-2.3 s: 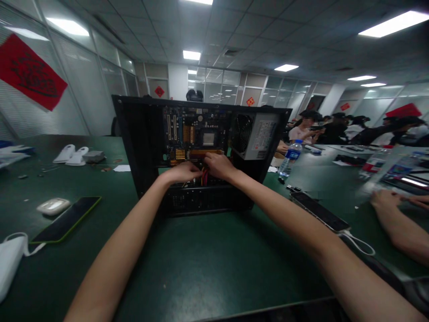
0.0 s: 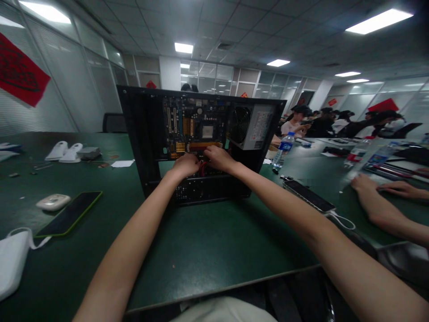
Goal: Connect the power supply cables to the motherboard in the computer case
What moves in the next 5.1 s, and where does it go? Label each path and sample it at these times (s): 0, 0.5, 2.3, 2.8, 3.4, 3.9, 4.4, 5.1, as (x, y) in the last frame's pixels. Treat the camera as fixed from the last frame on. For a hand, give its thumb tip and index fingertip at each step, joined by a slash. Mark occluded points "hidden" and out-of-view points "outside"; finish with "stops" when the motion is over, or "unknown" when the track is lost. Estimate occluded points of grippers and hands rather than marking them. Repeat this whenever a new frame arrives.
smartphone with green edge: (71, 214) (71, 214) (87, 203) (86, 204) (84, 205) stops
left hand: (201, 163)/(198, 168) (202, 163)/(198, 168) (79, 217)/(81, 198) (79, 214)/(79, 197) (82, 195)/(76, 198) (82, 210)/(76, 190) (79, 204)/(76, 190) (77, 199)/(80, 189)

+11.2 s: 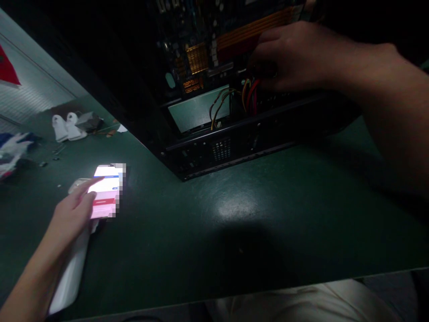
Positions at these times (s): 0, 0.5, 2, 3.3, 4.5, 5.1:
left hand: (96, 189)/(100, 178) (104, 188)/(87, 176) (109, 196)/(94, 174) (109, 194)/(95, 174) (101, 191)/(96, 176) (102, 190)/(97, 176)

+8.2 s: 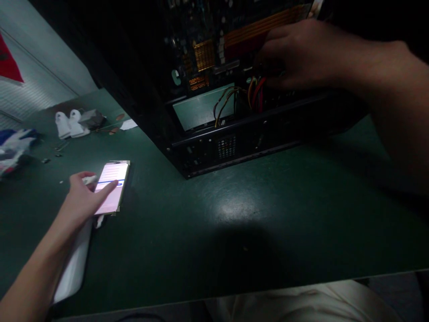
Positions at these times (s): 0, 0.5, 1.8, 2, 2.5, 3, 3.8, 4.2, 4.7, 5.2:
smartphone with green edge: hidden (112, 187) (103, 193) stops
multicolored power supply cable bundle: (257, 92) (256, 92) (252, 90) (262, 82) (278, 78) (289, 76) (279, 75) (301, 73) (294, 74) (293, 72)
right hand: (266, 82)/(258, 69) (264, 82)/(255, 72) (274, 73)/(256, 66) (294, 76)/(275, 76) (299, 71)/(297, 88) (303, 67)/(295, 84) (263, 106)/(263, 122) outside/(282, 61) (289, 21)/(283, 73) (283, 32)/(277, 66)

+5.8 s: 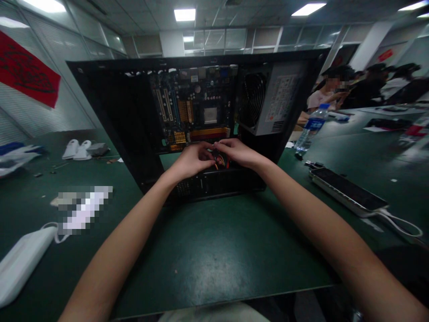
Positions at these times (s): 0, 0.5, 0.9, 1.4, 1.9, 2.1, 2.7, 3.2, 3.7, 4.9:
multicolored power supply cable bundle: (219, 157) (219, 158) (220, 158) (221, 158) (218, 158) (215, 158) (209, 160) (212, 158) (211, 158) (208, 157)
left hand: (215, 163)/(216, 150) (215, 159)/(215, 149) (214, 155)/(215, 148) (213, 159)/(215, 153) (208, 158)/(211, 151) (203, 155)/(208, 151) (200, 152)/(207, 149) (201, 148)/(209, 145) (203, 151)/(208, 149) (203, 149)/(203, 150)
right hand: (211, 144)/(214, 154) (211, 147)/(213, 154) (214, 146)/(213, 148) (218, 145)/(217, 144) (219, 143)/(217, 144) (220, 142)/(219, 143) (222, 155)/(210, 151) (222, 152)/(218, 152) (222, 154)/(216, 153) (215, 150)/(216, 147)

